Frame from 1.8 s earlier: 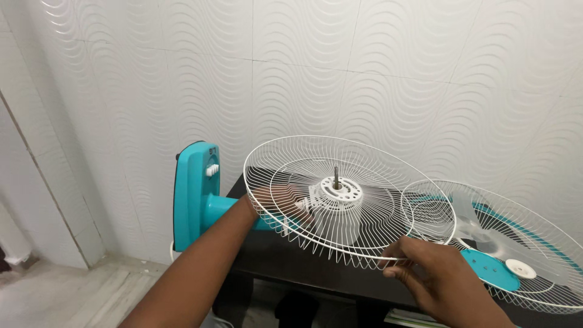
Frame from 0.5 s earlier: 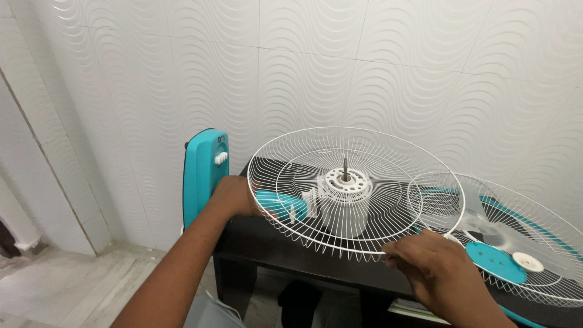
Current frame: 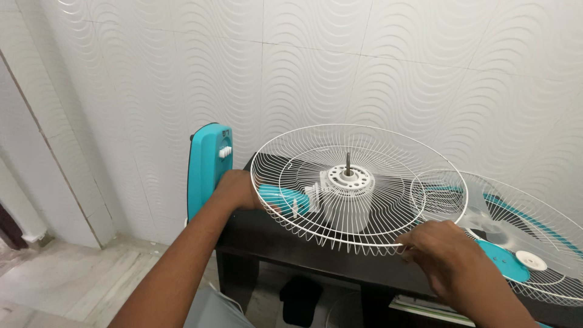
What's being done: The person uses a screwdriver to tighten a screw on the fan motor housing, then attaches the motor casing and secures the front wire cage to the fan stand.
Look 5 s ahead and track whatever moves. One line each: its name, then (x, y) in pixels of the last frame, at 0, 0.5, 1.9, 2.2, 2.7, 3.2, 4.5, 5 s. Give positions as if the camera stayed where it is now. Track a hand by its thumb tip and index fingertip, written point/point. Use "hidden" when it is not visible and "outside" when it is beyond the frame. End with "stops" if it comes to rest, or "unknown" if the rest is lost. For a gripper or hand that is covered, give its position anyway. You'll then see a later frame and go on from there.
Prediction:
left hand: (275, 210)/(256, 194) (272, 211)/(257, 191) (264, 204)/(263, 188) (264, 206)/(261, 187) (259, 208)/(262, 192) (246, 212)/(250, 193) stops
right hand: (405, 256)/(400, 246) (440, 254)/(430, 243) (359, 272)/(356, 255) (353, 272)/(354, 256) (358, 269)/(363, 261) (364, 268)/(366, 257) (449, 237)/(454, 228) (455, 243)/(457, 239)

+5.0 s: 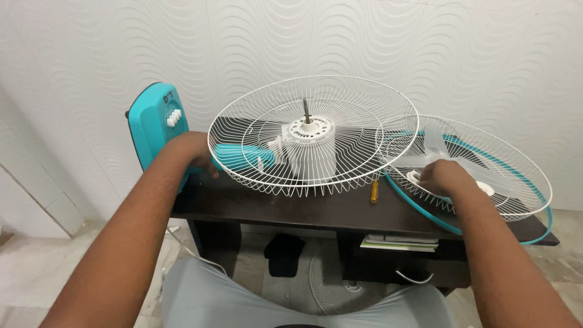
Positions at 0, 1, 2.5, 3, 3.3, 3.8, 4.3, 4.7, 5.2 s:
white plastic lock nut: (415, 177) (417, 178) (419, 76) (317, 94) (305, 105) (307, 125) stops
right hand: (420, 186)/(422, 182) (425, 185)/(420, 177) (419, 92)/(424, 84) (324, 105)/(326, 100) (309, 113)/(309, 102) (322, 120)/(293, 95) (318, 127)/(309, 111) (311, 135)/(318, 117) (313, 126)/(307, 105)

